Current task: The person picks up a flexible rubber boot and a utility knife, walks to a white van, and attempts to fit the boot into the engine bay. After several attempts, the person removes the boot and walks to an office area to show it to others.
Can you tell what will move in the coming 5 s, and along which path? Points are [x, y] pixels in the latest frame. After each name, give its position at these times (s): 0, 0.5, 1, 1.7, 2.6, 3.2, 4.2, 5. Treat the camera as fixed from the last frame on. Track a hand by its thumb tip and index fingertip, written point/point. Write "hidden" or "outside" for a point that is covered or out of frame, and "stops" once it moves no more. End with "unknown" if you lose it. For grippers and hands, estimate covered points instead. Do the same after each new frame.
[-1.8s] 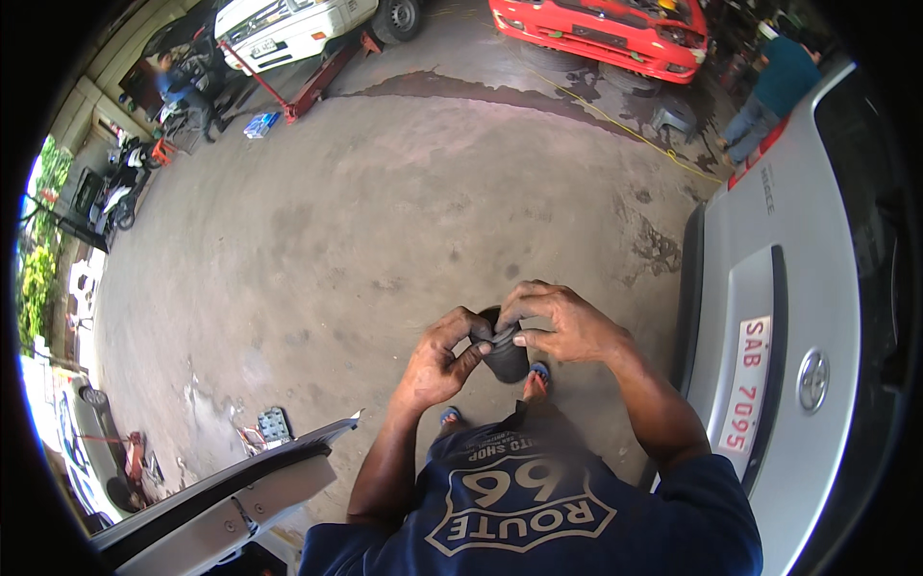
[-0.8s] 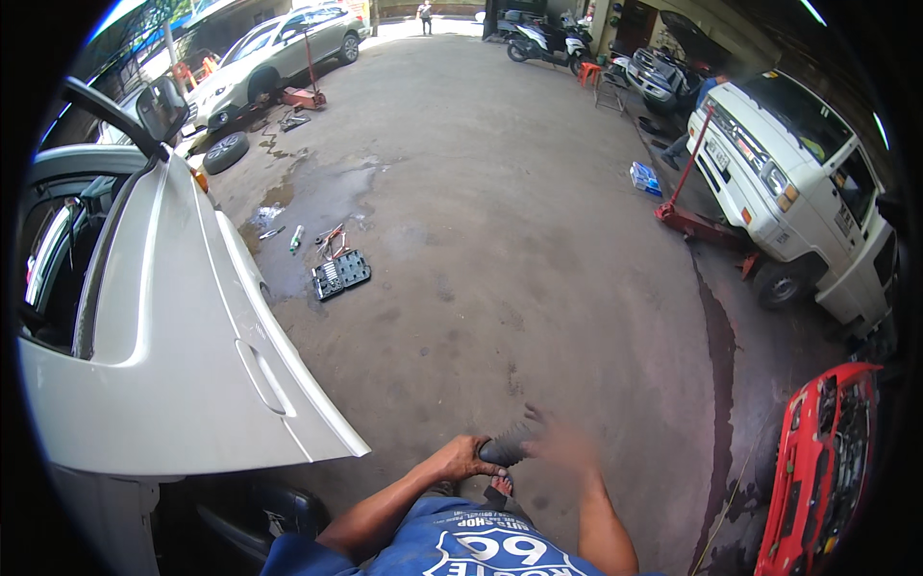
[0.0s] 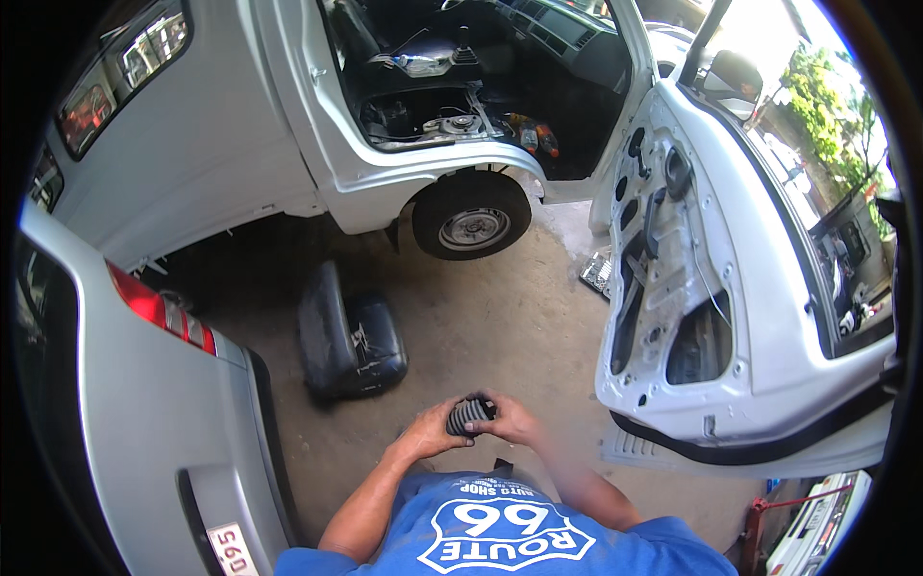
black ribbed rubber boot: [470, 416] [455, 254] hidden hidden [432, 409] outside [722, 550] [798, 439]
black ribbed rubber boot: hidden hidden hidden hidden [549, 320] outside [693, 523] [778, 440]
left hand: [474, 446]/[463, 398] [463, 266]/[445, 245] [498, 139]/[497, 129] [486, 163]/[487, 162] [574, 317]/[554, 339] outside [707, 514]/[695, 518] [786, 433]/[780, 429]
right hand: [468, 427]/[473, 400] [456, 247]/[456, 241] [544, 331]/[557, 333] [410, 367]/[418, 367] [429, 398]/[421, 429] outside [722, 562]/[724, 558] [796, 443]/[801, 441]

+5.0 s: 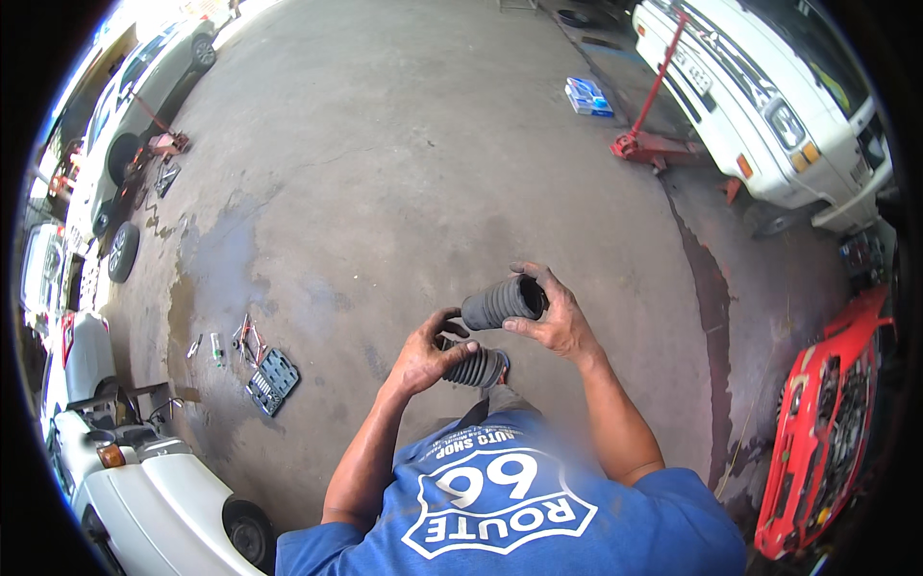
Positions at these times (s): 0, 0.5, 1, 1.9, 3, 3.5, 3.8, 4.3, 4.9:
black ribbed rubber boot: [503, 302] [381, 133] [364, 52] outside outside outside outside outside outside
black ribbed rubber boot: [473, 366] [379, 171] [355, 85] [344, 1] outside outside outside outside outside
left hand: [467, 341]/[460, 325] [367, 157]/[374, 160] [342, 71]/[348, 85] [346, 1]/[342, 2] outside outside outside outside outside
right hand: [506, 325]/[520, 271] [408, 125]/[411, 123] [374, 52]/[379, 54] outside outside outside outside outside outside

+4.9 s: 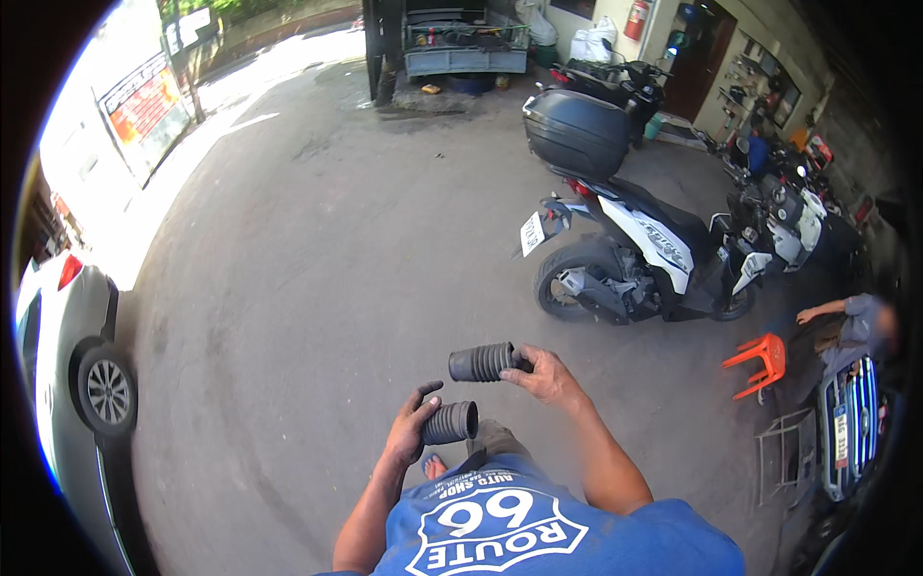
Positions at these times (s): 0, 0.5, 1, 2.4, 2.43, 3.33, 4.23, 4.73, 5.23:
black ribbed rubber boot: [483, 363] [437, 189] [450, 87] [659, 109] [663, 109] [713, 109] [703, 91] [696, 78] [693, 79]
black ribbed rubber boot: [450, 422] [427, 211] [448, 100] [649, 107] [654, 107] [708, 109] [703, 92] [698, 81] [694, 80]
left hand: [433, 405]/[440, 392] [430, 194]/[430, 195] [448, 91]/[447, 91] [651, 106]/[653, 106] [656, 107]/[658, 106] [709, 110]/[711, 109] [703, 92]/[703, 91] [697, 79]/[696, 78] [693, 79]/[692, 79]
right hand: [504, 373]/[511, 365] [441, 198]/[439, 193] [456, 91]/[454, 91] [654, 110]/[656, 112] [660, 110]/[662, 111] [714, 110]/[715, 110] [709, 90]/[709, 90] [706, 72]/[708, 70] [702, 70]/[702, 71]

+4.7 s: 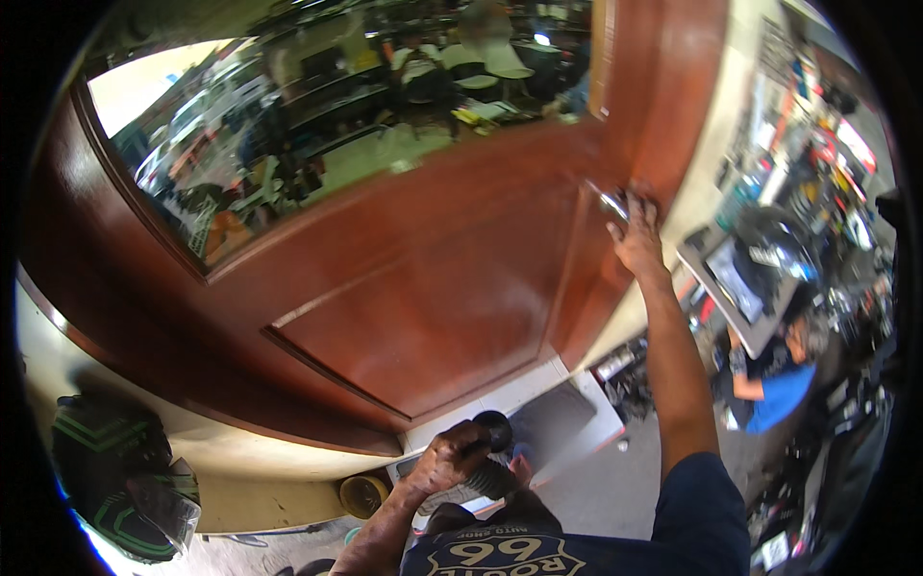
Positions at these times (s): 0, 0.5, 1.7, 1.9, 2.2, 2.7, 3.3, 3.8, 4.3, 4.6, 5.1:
black ribbed rubber boot: [490, 431] [515, 337] [446, 185] [440, 172] [399, 140] [382, 112] [436, 86] [470, 80] [520, 71] [545, 61] [568, 65]
black ribbed rubber boot: [490, 478] [509, 374] hidden hidden [410, 143] [390, 114] [431, 90] [507, 77] [543, 75] [571, 75] [618, 73]
brown wooden door with window: [397, 245] [445, 199] [325, 64] [280, 94] [551, 76] stops
left hand: [485, 454]/[485, 441] [510, 351]/[511, 342] [456, 192]/[454, 193] [442, 174]/[440, 177] [404, 148]/[399, 152] [381, 113]/[379, 116] [431, 86]/[431, 88] [466, 79]/[467, 80] [516, 70]/[517, 70] [541, 61]/[542, 61] [564, 64]/[565, 64]
right hand: [613, 224]/[630, 193] [592, 183]/[598, 181] [393, 143]/[399, 145] [376, 146]/[381, 153] [398, 129]/[396, 134] [400, 107]/[401, 117] [434, 88]/[441, 91] [501, 76]/[513, 80] [537, 74]/[549, 76] [567, 75]/[578, 75] [614, 73]/[624, 73]

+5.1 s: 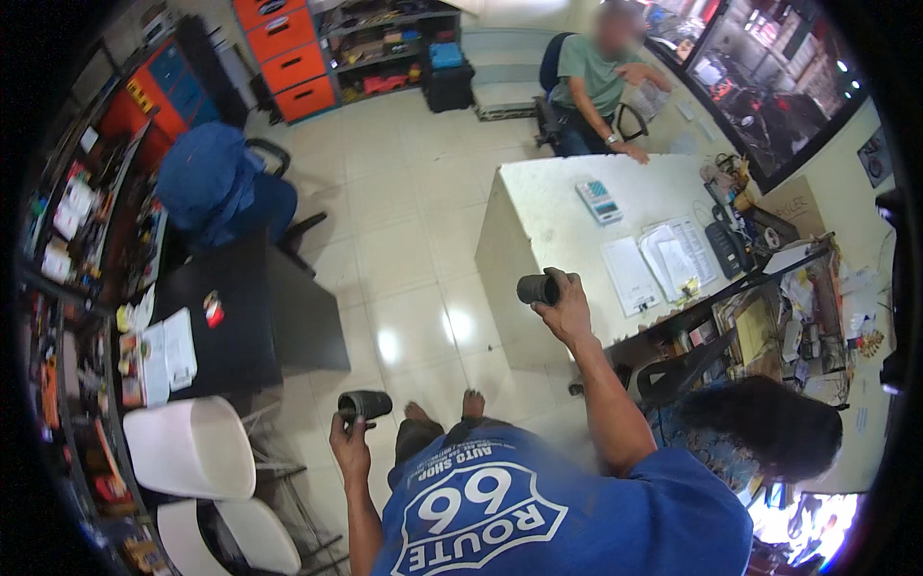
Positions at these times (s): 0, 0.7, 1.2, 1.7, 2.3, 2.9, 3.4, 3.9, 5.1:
black ribbed rubber boot: [365, 405] [354, 210] [409, 179] [461, 157] [476, 140] [483, 238] [467, 404] [460, 545] outside
black ribbed rubber boot: [538, 288] [564, 220] [541, 205] [527, 195] [569, 230] [485, 299] [369, 461] [304, 537] outside
left hand: [360, 419]/[357, 414] [347, 219]/[346, 215] [399, 182]/[398, 180] [452, 154]/[453, 154] [469, 135]/[474, 135] [478, 223]/[483, 226] [481, 390]/[485, 396] [477, 550]/[479, 550] outside
right hand: [537, 306]/[550, 271] [553, 226]/[576, 208] [529, 222]/[570, 203] [521, 209]/[540, 194] [567, 237]/[565, 237] [479, 302]/[504, 307] [360, 457]/[380, 480] [297, 541]/[290, 540] outside

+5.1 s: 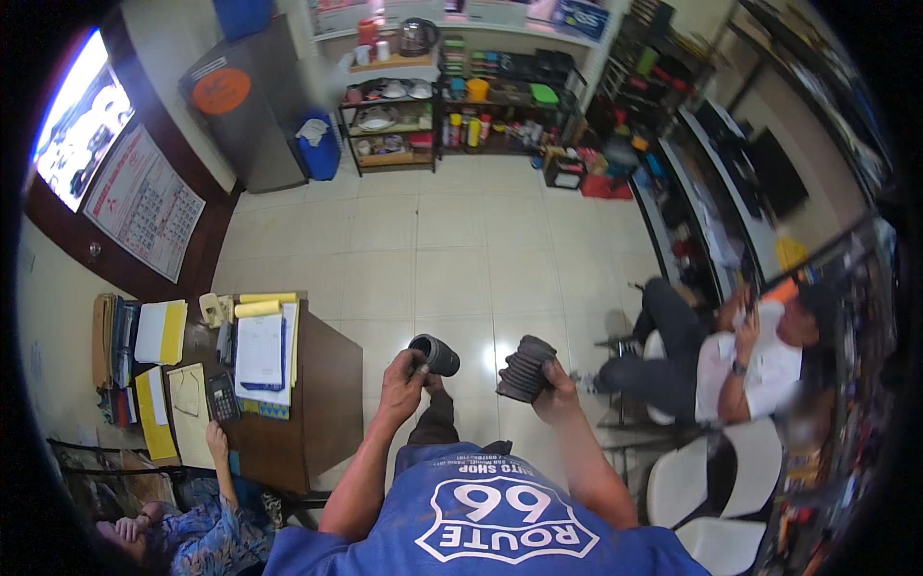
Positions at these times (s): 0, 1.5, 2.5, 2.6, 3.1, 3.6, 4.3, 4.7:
black ribbed rubber boot: [434, 356] [189, 239] [181, 263] [184, 262] [225, 246] [286, 192] [345, 240] [382, 274]
black ribbed rubber boot: [526, 369] [177, 188] hidden hidden [189, 248] [247, 215] [307, 221] [332, 247]
left hand: [423, 366]/[421, 355] [190, 242]/[189, 247] [176, 257]/[181, 265] [181, 256]/[187, 265] [220, 239]/[226, 249] [298, 169]/[305, 179] [359, 212]/[380, 232] [361, 262]/[375, 283]
right hand: [549, 365]/[526, 343] [166, 179]/[167, 195] [109, 289]/[116, 295] [114, 286]/[122, 292] [183, 261]/[193, 272] [256, 209]/[282, 227] [321, 236]/[335, 249] [340, 275]/[369, 273]

